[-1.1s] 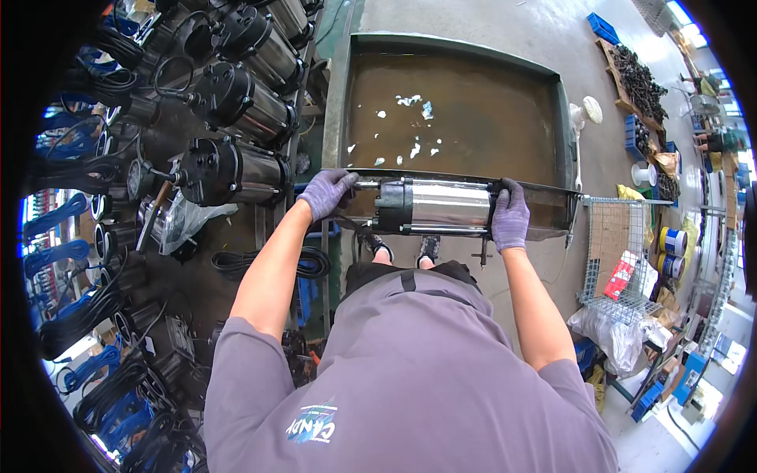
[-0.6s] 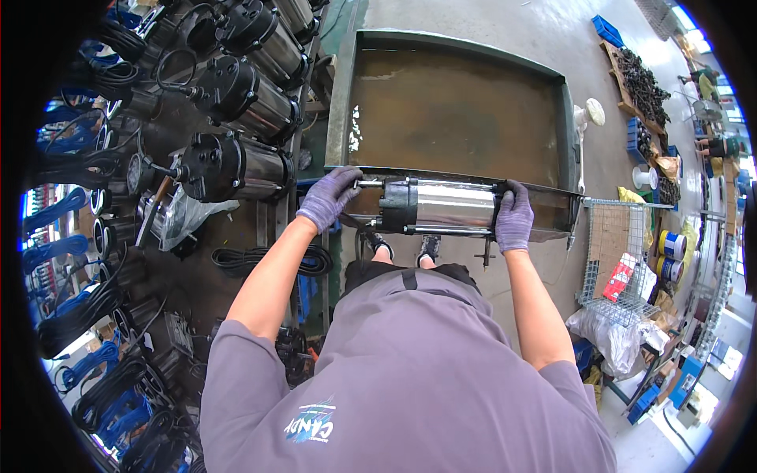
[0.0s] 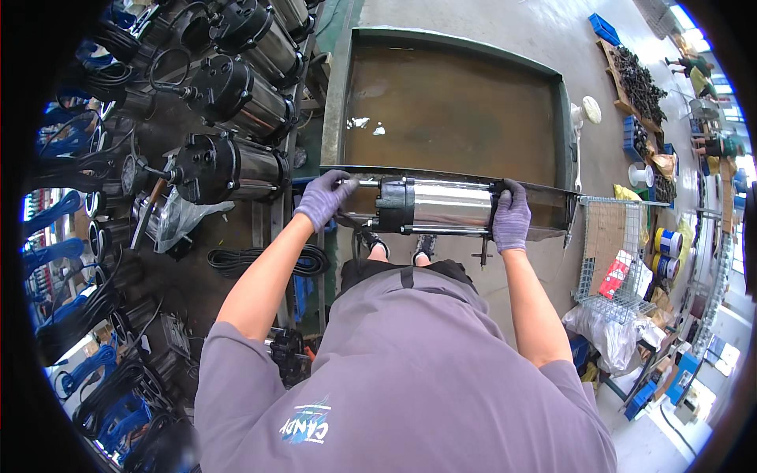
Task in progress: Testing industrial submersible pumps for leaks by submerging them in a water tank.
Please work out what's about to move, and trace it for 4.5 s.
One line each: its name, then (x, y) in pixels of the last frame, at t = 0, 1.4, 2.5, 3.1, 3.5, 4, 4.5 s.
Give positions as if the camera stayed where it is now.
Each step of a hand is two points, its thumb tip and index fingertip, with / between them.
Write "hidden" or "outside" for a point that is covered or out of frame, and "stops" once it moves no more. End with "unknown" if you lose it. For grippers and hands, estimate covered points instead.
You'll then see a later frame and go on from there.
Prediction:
left hand: (355, 180)/(351, 180) (343, 172)/(346, 190) (334, 204)/(339, 221) (357, 218)/(358, 229) (359, 202)/(359, 215) stops

